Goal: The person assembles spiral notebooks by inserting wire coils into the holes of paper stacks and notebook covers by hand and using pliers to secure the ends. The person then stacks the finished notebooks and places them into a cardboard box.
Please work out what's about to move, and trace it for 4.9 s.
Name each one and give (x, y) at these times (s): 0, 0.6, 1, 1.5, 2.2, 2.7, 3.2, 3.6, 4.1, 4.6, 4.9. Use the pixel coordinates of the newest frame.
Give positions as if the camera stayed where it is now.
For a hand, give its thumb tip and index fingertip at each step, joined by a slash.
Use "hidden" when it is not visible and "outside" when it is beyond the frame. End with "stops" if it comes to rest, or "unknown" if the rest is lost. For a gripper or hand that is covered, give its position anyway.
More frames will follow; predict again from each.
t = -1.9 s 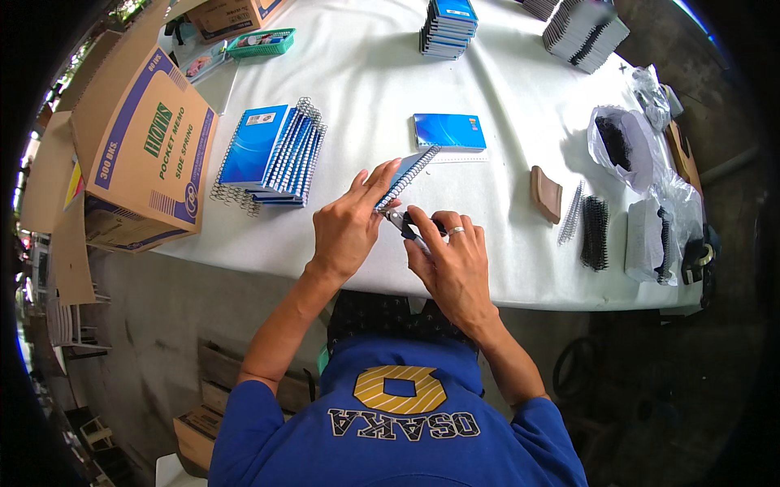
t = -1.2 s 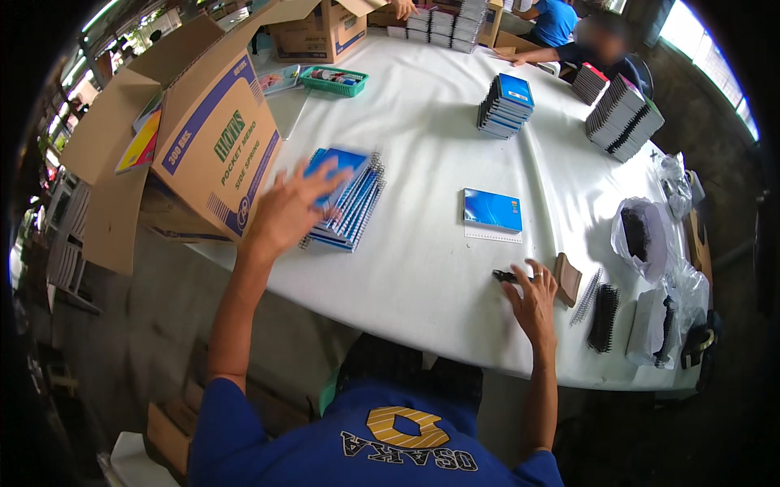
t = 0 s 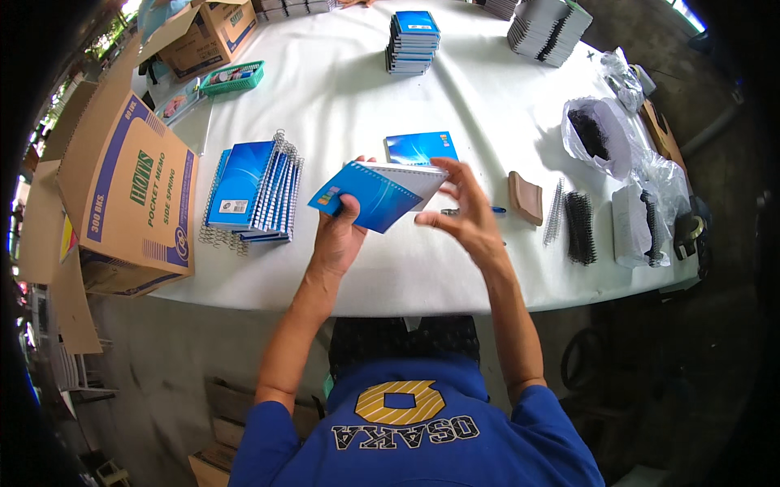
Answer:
blue notebook: (375, 195) (396, 225) (387, 233) (394, 232) (402, 234) (396, 233) (396, 231) (397, 233) (395, 246) (389, 234) (393, 231)
curved brown pad: (525, 197) (525, 197) (525, 197) (525, 197) (525, 197) (525, 197) (525, 197) (525, 197) (502, 190) (445, 211) (444, 215)
black wire coil: (552, 214) (552, 214) (552, 214) (552, 214) (551, 197) (468, 228) (467, 227) (470, 230) (456, 261) (465, 235) (460, 232)
left hand: (363, 201)/(373, 166) (363, 242)/(324, 174) (373, 235)/(325, 183) (411, 233)/(413, 188) (421, 235)/(423, 196) (419, 236)/(425, 199) (425, 231)/(433, 198) (424, 239)/(432, 204) (412, 254)/(427, 210) (400, 241)/(395, 200) (401, 237)/(398, 196)
right hand: (410, 225)/(433, 162) (409, 229)/(420, 210) (399, 240)/(409, 225) (429, 240)/(431, 213) (564, 184)/(564, 179) (447, 220)/(443, 216) (450, 237)/(455, 222) (439, 235)/(448, 224) (502, 214)/(490, 184) (451, 224)/(428, 208) (446, 219)/(426, 206)

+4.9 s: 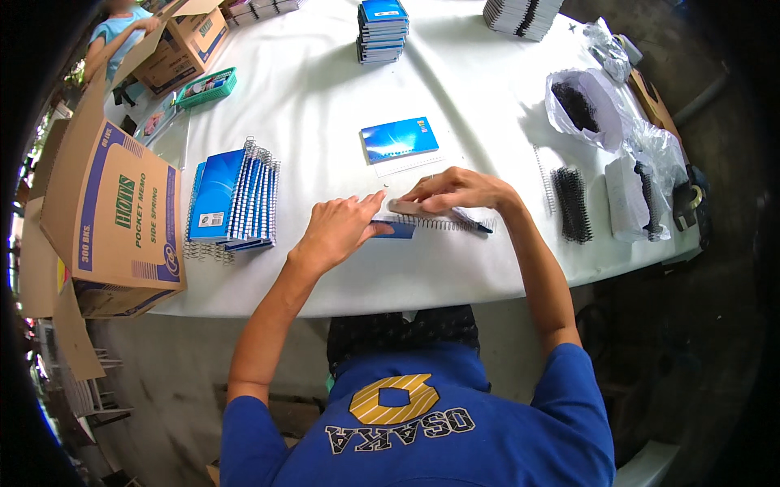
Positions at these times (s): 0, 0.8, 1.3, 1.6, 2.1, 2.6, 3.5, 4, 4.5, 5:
blue notebook: (375, 228) (372, 226) (373, 226) (375, 228) (376, 227) (382, 214) (334, 190) (216, 156) (219, 197) (214, 195)
blue-handled pliers: (468, 218) (468, 218) (468, 218) (468, 218) (468, 218) (467, 198) (372, 250) (435, 208) stops
curved brown pad: (424, 207) (410, 196) (389, 204) (384, 200) (406, 184) (500, 157) stops
black wire coil: (441, 224) (427, 213) (409, 226) (390, 219) (379, 219) (382, 202) (336, 197) (168, 157) (232, 193) hidden
left hand: (385, 233)/(379, 191) (376, 230)/(368, 167) (368, 225)/(330, 169) (367, 227)/(331, 173) (359, 225)/(345, 178) (373, 226)/(371, 188) (340, 217)/(338, 175) (177, 178)/(186, 134) (213, 181)/(212, 161) (245, 184)/(206, 135)
right hand: (427, 211)/(408, 198) (421, 204)/(399, 195) (407, 195)/(383, 195) (390, 199)/(381, 196) (414, 187)/(404, 178) (459, 209)/(458, 186) (374, 234)/(359, 243) (266, 167)/(258, 155) (261, 189)/(251, 170) (408, 158)/(428, 137)

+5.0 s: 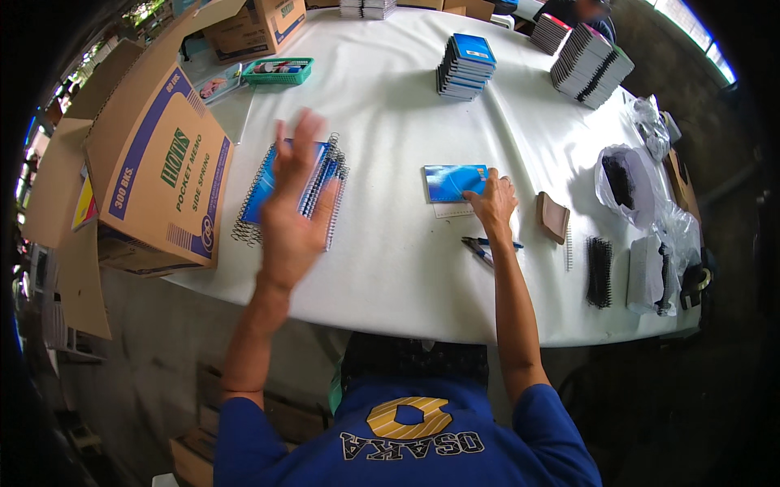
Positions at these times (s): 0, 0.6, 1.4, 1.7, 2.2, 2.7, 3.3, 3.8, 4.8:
blue notebook: (456, 183) (431, 189) (455, 203) (424, 197) (424, 260) (443, 265) (444, 266) (440, 264) (425, 263)
black wire coil: (569, 245) (569, 245) (569, 245) (569, 245) (569, 245) (569, 245) (575, 229) (514, 263) (518, 269)
left hand: (338, 183)/(318, 120) (433, 197)/(423, 144) (449, 197)/(446, 135) (412, 199)/(413, 177) (408, 268)/(386, 203) (466, 275)/(470, 215) (455, 268)/(469, 231) (456, 265)/(465, 228) (454, 275)/(473, 240)
right hand: (467, 196)/(489, 181) (441, 197)/(455, 163) (474, 200)/(474, 185) (485, 212)/(504, 169) (436, 267)/(446, 254) (438, 273)/(446, 259) (568, 205)/(571, 210) (479, 260)/(479, 249) (474, 272)/(478, 263)

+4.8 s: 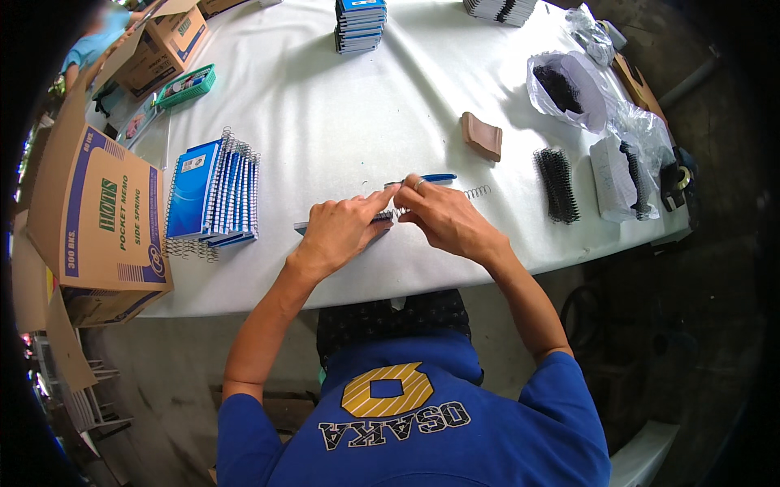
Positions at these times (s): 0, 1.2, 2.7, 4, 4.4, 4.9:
blue notebook: (347, 223) (351, 216) (353, 212) (322, 178) (266, 154) (186, 158)
blue-handled pliers: (424, 183) (424, 183) (424, 183) (354, 219) (389, 178) (415, 173)
curved brown pad: (481, 136) (385, 193) (363, 190) (484, 112) stops
black wire coil: (444, 201) (404, 214) (336, 213) (311, 183) (244, 171) (155, 178)
left hand: (385, 227)/(394, 185) (365, 224)/(350, 153) (345, 218)/(294, 164) (323, 207)/(313, 164) (268, 184)/(274, 142) (196, 188)/(186, 147)
right hand: (403, 217)/(404, 208) (385, 202)/(374, 190) (359, 187)/(349, 186) (370, 237)/(345, 209) (393, 191)/(384, 172) (257, 133)/(269, 102)

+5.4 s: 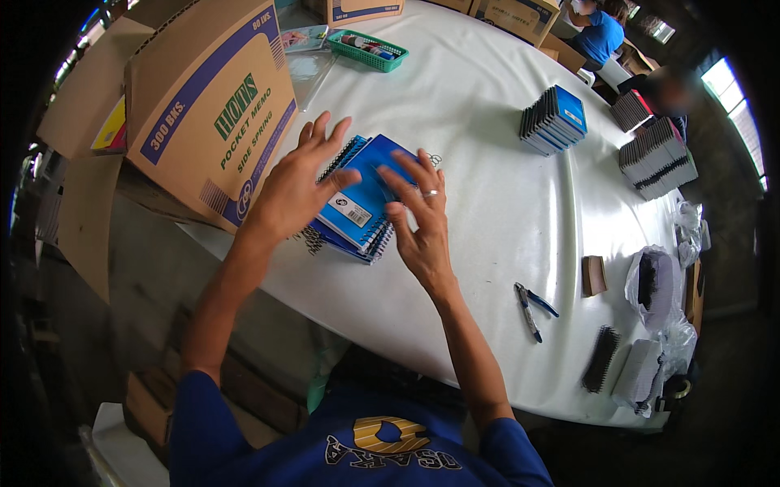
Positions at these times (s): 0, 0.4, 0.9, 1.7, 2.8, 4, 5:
blue notebook: (367, 189) (350, 193) (405, 241) (412, 250) (412, 250) (418, 245) (433, 258)
stack of blue spiral notebooks: (362, 207) (362, 207) (410, 251) (413, 260) (413, 260) (419, 264) (433, 275)
left hand: (360, 178)/(343, 121) (324, 138)/(332, 164) (418, 210)/(415, 226) (298, 256)/(324, 255) (144, 247)/(134, 110) (319, 235)/(340, 228) (466, 179)/(437, 194)
right hand: (381, 203)/(382, 172) (433, 211)/(427, 196) (432, 284)/(440, 273) (526, 233)/(497, 225) (546, 330)/(553, 296) (514, 268)/(465, 261) (433, 309)/(432, 308)

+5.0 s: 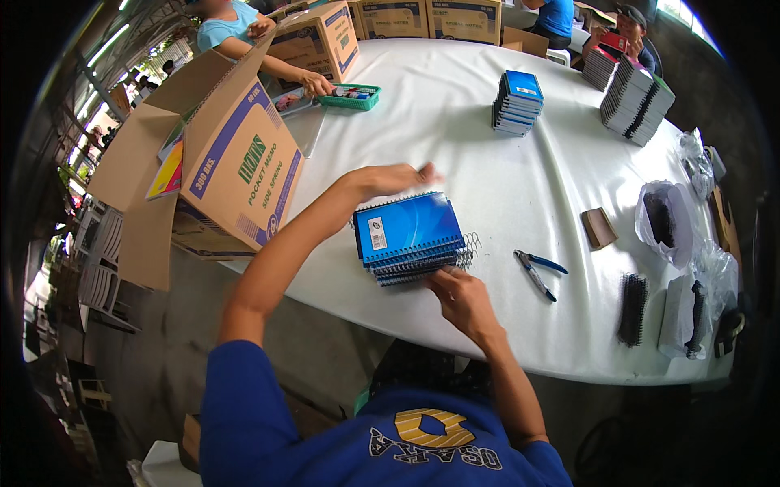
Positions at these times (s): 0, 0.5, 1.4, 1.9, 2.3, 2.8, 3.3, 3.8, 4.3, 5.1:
blue notebook: (407, 226) (422, 230) (422, 230) (411, 224) (411, 224) (402, 223) (410, 226) (410, 222) (409, 222) (396, 226)
blue-handled pliers: (539, 269) (533, 266) (534, 286) (534, 286) (534, 286) (534, 286) (534, 286) (534, 286) (534, 286) (522, 316)
left hand: (429, 166)/(422, 191) (435, 239)/(432, 161) (320, 232)/(339, 231) (370, 229)/(397, 235) (336, 158)/(356, 146) (394, 217)/(392, 224) (362, 188)/(357, 148) (409, 153)/(404, 158) (460, 205)/(456, 169) (446, 265)/(464, 220)
right hand: (435, 284)/(435, 283) (544, 284)/(553, 260) (513, 245)/(501, 233) (471, 207)/(452, 232) (442, 302)/(440, 295) (412, 295)/(400, 284) (503, 237)/(502, 219) (440, 257)/(455, 221) (488, 246)/(514, 219) (514, 340)/(528, 302)

